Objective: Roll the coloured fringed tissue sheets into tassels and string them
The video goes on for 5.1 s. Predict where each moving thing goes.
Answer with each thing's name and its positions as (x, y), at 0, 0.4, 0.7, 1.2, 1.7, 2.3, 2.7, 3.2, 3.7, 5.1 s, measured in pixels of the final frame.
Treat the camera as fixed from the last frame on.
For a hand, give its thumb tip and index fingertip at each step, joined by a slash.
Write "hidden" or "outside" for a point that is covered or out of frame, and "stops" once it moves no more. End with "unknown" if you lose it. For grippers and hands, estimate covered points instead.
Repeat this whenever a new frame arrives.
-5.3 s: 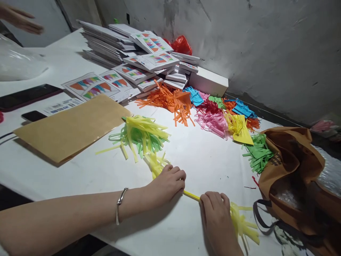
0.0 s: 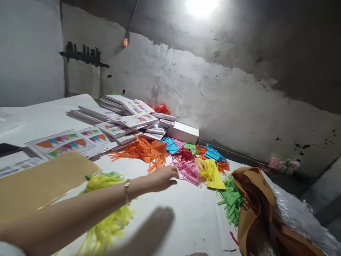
stack of pink fringed tissue: (188, 171) (188, 171) (189, 170) (190, 176) (191, 174) (193, 175) (194, 177) (194, 177) (189, 174) (201, 174)
left hand: (175, 182)/(178, 182) (195, 177)/(195, 175) (190, 184)/(188, 182) (186, 178)/(185, 176) (181, 179)/(183, 178) (189, 179)/(186, 181) (191, 181)/(188, 183) (187, 184)/(187, 185) (190, 185)/(187, 187) (197, 161)/(197, 158)

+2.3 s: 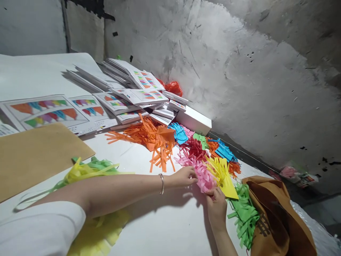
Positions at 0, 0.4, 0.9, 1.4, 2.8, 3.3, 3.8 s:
pink fringed tissue sheet: hidden hidden hidden hidden (213, 213) outside outside
stack of pink fringed tissue: (202, 175) (203, 176) (202, 177) (196, 171) (210, 173) (220, 139) (216, 164)
left hand: (199, 181)/(194, 182) (199, 182)/(195, 183) (195, 186)/(195, 188) (198, 188)/(194, 189) (211, 160)/(211, 156) (234, 130)/(231, 126) outside
right hand: (207, 192)/(205, 196) (207, 194)/(205, 198) (207, 196)/(205, 200) (201, 189)/(197, 186) (217, 231)/(209, 228) unknown

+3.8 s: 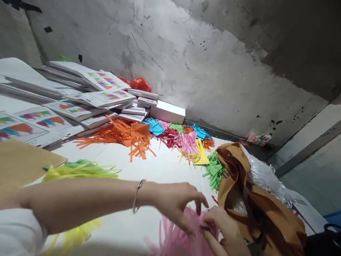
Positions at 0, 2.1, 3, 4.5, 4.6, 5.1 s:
pink fringed tissue sheet: (189, 235) outside outside (151, 250) (152, 247) (154, 243)
left hand: (190, 231)/(206, 209) outside outside outside outside (135, 242)/(130, 251)

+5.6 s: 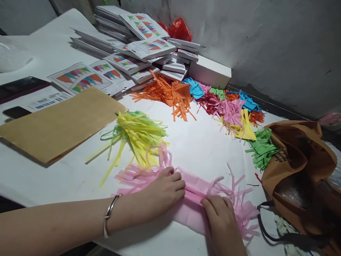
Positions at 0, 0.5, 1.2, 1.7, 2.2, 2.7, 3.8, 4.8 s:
pink fringed tissue sheet: (194, 194) (196, 193) (196, 192) (195, 193) (195, 195) (192, 195) (193, 203) (198, 198)
left hand: (181, 194)/(178, 197) (180, 192)/(178, 197) (183, 181)/(178, 186) (189, 191)/(182, 194) (183, 187)/(181, 189) (187, 184)/(184, 186) (183, 198)/(180, 201) (194, 206)/(188, 207)
right hand: (210, 207)/(200, 204) (242, 211)/(247, 204) (212, 195)/(210, 201) (204, 198)/(201, 192) (210, 203)/(205, 201) (203, 200)/(198, 196) (209, 214)/(204, 209) (204, 204)/(195, 208)

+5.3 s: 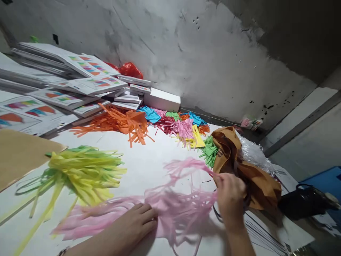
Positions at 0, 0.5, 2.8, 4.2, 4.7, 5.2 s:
pink fringed tissue sheet: (214, 176) (306, 247) hidden (168, 201) (160, 191) (64, 160)
pink fringed tissue sheet: (163, 212) (157, 206) (157, 206) (157, 206) (157, 206) (160, 214)
left hand: (150, 229)/(154, 235) (174, 207)/(175, 216) (235, 188)/(226, 189) (164, 201)/(167, 197) (131, 192)/(146, 193) (86, 162)/(94, 157)
right hand: (220, 179)/(217, 179) outside/(269, 238) unknown

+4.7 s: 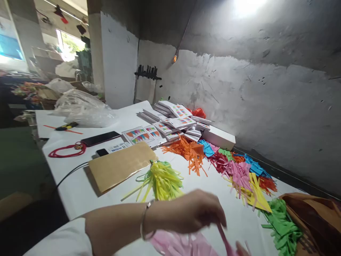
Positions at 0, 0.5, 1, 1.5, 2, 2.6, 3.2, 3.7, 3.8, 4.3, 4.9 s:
pink fringed tissue sheet: (225, 240) (164, 167) (167, 164) stops
pink fringed tissue sheet: (184, 245) outside outside outside outside outside outside outside outside outside outside
left hand: (209, 221)/(223, 232) (177, 175)/(179, 173) (196, 230)/(195, 234) outside outside (182, 250)/outside (187, 248)/(189, 254) (186, 250)/(189, 255) (187, 247)/(189, 251) outside (186, 252)/outside
right hand: (191, 227)/(191, 216) outside/(195, 253) outside outside outside outside outside unknown

